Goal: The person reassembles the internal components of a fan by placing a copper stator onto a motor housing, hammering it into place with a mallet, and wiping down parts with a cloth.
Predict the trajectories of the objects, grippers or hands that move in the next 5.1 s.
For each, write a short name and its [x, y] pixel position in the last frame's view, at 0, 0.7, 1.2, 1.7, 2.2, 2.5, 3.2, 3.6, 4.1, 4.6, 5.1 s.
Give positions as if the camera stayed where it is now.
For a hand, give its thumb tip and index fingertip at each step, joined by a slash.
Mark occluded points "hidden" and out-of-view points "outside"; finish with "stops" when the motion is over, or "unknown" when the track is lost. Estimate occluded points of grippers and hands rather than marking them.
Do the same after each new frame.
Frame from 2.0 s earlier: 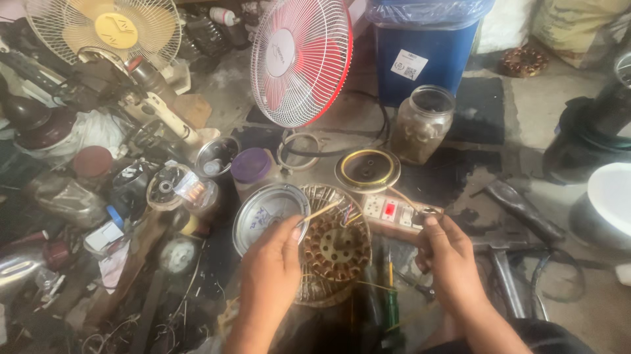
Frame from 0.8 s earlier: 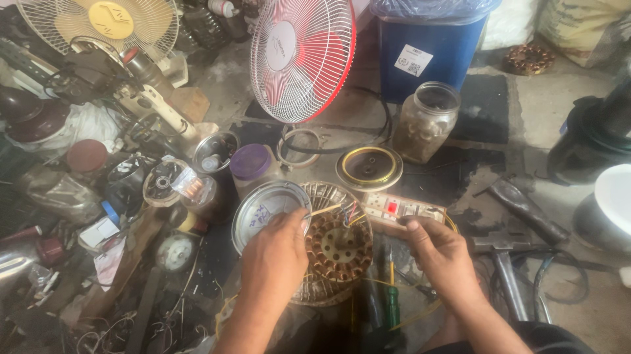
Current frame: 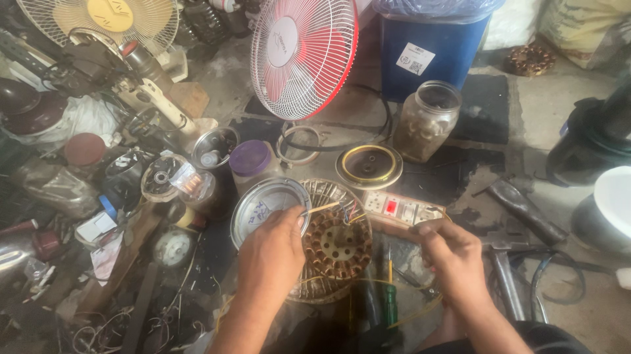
test probe with yellow wire: [318, 208] [283, 233] [292, 273] [291, 272] [288, 256] [335, 212] [329, 212] [327, 213] [326, 212] [297, 209] [258, 270]
test probe with yellow wire: [394, 227] [378, 232] [380, 231] [415, 223] [388, 221] [392, 223] [396, 223] [371, 232] [403, 227] [339, 247] [278, 266]
left hand: [299, 221]/[300, 207] [266, 254]/[267, 239] [279, 292]/[278, 274] [278, 291]/[277, 273] [275, 277]/[275, 256] [319, 233]/[319, 217] [313, 228]/[313, 216] [311, 228]/[311, 217] [309, 228]/[310, 217] [295, 245]/[297, 233] [282, 307]/[277, 294]
right hand: [423, 231]/[413, 234] [407, 238]/[404, 238] [405, 236]/[401, 236] [432, 225]/[418, 219] [414, 225]/[406, 223] [417, 225]/[408, 225] [424, 228]/[416, 223] [404, 236]/[398, 232] [430, 227]/[423, 224] [424, 246]/[427, 239] [406, 210]/[422, 192]

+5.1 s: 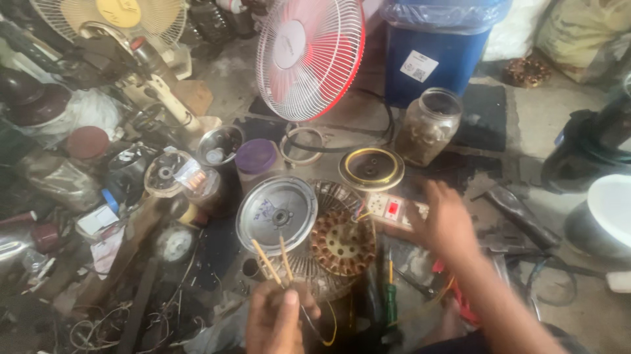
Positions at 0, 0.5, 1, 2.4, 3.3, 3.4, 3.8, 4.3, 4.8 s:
copper-wound stator: [342, 242] [342, 242] [342, 242] [342, 242] [342, 242] [342, 242] [342, 242] [357, 240] [386, 251]
flanged metal pipe stand: [374, 299] [374, 299] [374, 299] [305, 296] [223, 242] [216, 246] [211, 247] stops
short black metal tube: [250, 267] [250, 267] [250, 267] [244, 278] [196, 330] [204, 332] hidden hidden hidden
white electric plug: [434, 209] [434, 206] hidden hidden [433, 256] [433, 256] [433, 256] [433, 256] hidden
left hand: [290, 298]/[283, 286] [326, 310]/[318, 297] [313, 252]/[312, 238] [242, 292]/[235, 275] [195, 335]/[183, 325] [200, 338]/[191, 330] [249, 297]/[244, 281] [356, 233]/[343, 232] [313, 246]/[308, 232]
right hand: [410, 209]/[425, 193] [428, 204]/[442, 199] [408, 227]/[413, 207] [333, 285]/[331, 272] [217, 255]/[232, 242] [215, 258]/[229, 246] [348, 333]/[344, 320] [386, 326]/[384, 308] [417, 234]/[383, 230]

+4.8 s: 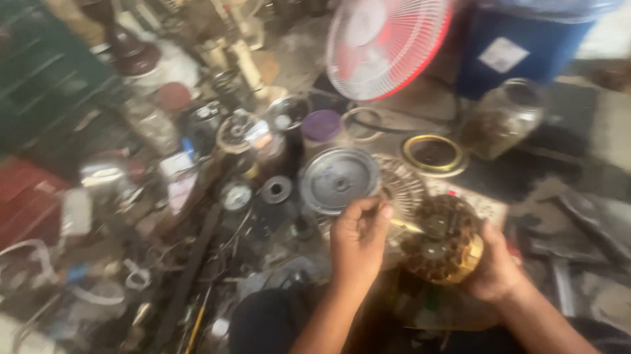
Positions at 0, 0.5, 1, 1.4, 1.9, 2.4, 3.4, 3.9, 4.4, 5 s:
copper-wound stator: [443, 239] [438, 255] [444, 251] [449, 249] [462, 240] [429, 213] [382, 195] [352, 178] [296, 141] [298, 176]
round fan motor housing: [339, 181] [339, 181] [339, 181] [339, 181] [337, 185] [356, 176] [357, 188] [319, 188] [287, 159] [288, 187]
left hand: [391, 211]/[387, 197] [363, 236]/[367, 223] [358, 235]/[355, 230] [358, 219]/[363, 234] [314, 207]/[314, 216] [324, 205]/[314, 194] [324, 222]/[319, 219] [239, 193]/[250, 192] [220, 153]/[239, 156] [233, 184]/[248, 184]
right hand: [489, 224]/[447, 216] [468, 249]/[435, 236] [477, 246]/[438, 232] [472, 252]/[450, 209] [455, 260]/[483, 201] [381, 245]/[438, 164] [340, 235]/[353, 152] [355, 155]/[343, 157] [315, 122]/[305, 129] [321, 155]/[313, 165]

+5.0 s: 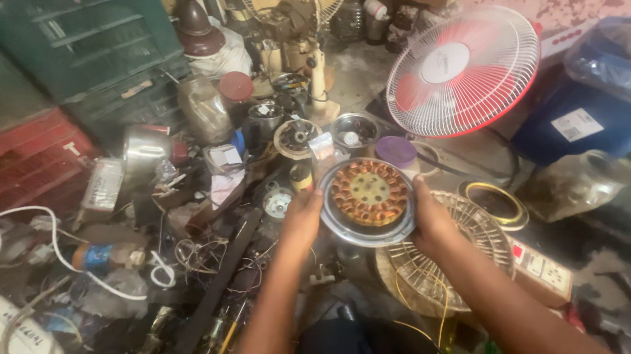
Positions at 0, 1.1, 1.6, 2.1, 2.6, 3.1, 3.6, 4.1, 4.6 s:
steel hammer: hidden hidden hidden [549, 192] [422, 173] [423, 163] [420, 161] [416, 163] [404, 175]
left hand: [320, 188]/[327, 191] [383, 219]/[335, 171] [396, 216]/[338, 168] [391, 216]/[337, 169] [397, 218]/[337, 170] stops
right hand: [419, 178]/[398, 185] [589, 328]/[607, 328] unknown

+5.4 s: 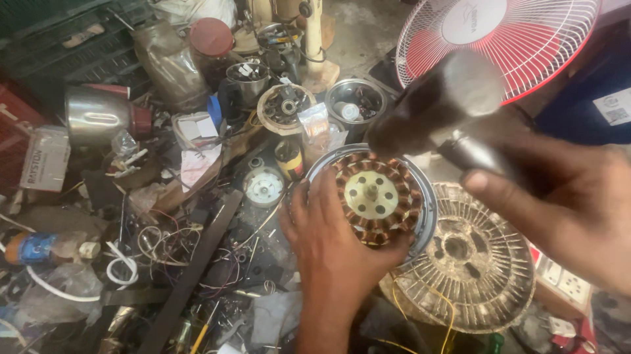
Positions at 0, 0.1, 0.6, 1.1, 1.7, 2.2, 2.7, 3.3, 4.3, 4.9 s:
steel hammer: [463, 143] [454, 155] [453, 156] [439, 159] [412, 179] stops
right hand: [463, 188]/[469, 157] [455, 197]/[462, 163] [454, 196]/[460, 155] [444, 207]/[446, 175] [427, 211]/[432, 181] [435, 216]/[440, 186] [431, 206]/[439, 185] [422, 217]/[427, 194] [436, 210]/[438, 183] [425, 215]/[431, 194]

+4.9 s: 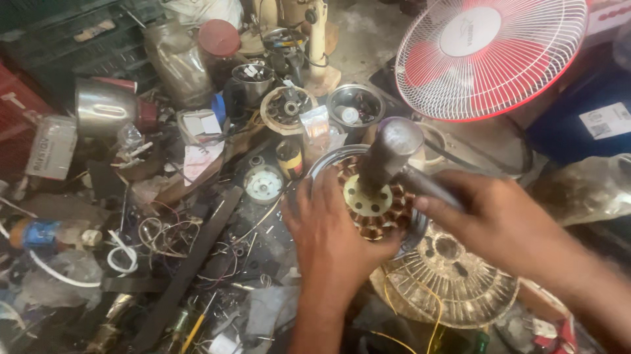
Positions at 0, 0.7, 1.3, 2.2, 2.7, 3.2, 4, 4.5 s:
copper-wound stator: [370, 198] [370, 199] [364, 194] [377, 204] [447, 204] outside [427, 162] [372, 191]
round fan motor housing: [367, 205] [366, 206] [362, 201] [376, 212] outside outside [415, 168] [369, 198]
steel hammer: [410, 177] [413, 168] [510, 201] outside hidden hidden hidden hidden
left hand: [399, 234]/[330, 164] [396, 237]/[328, 165] [326, 195]/[297, 174] [328, 192]/[330, 192] unknown
right hand: [422, 209]/[428, 190] [419, 201]/[423, 180] [509, 234]/[531, 211] [455, 192]/[432, 207] unknown

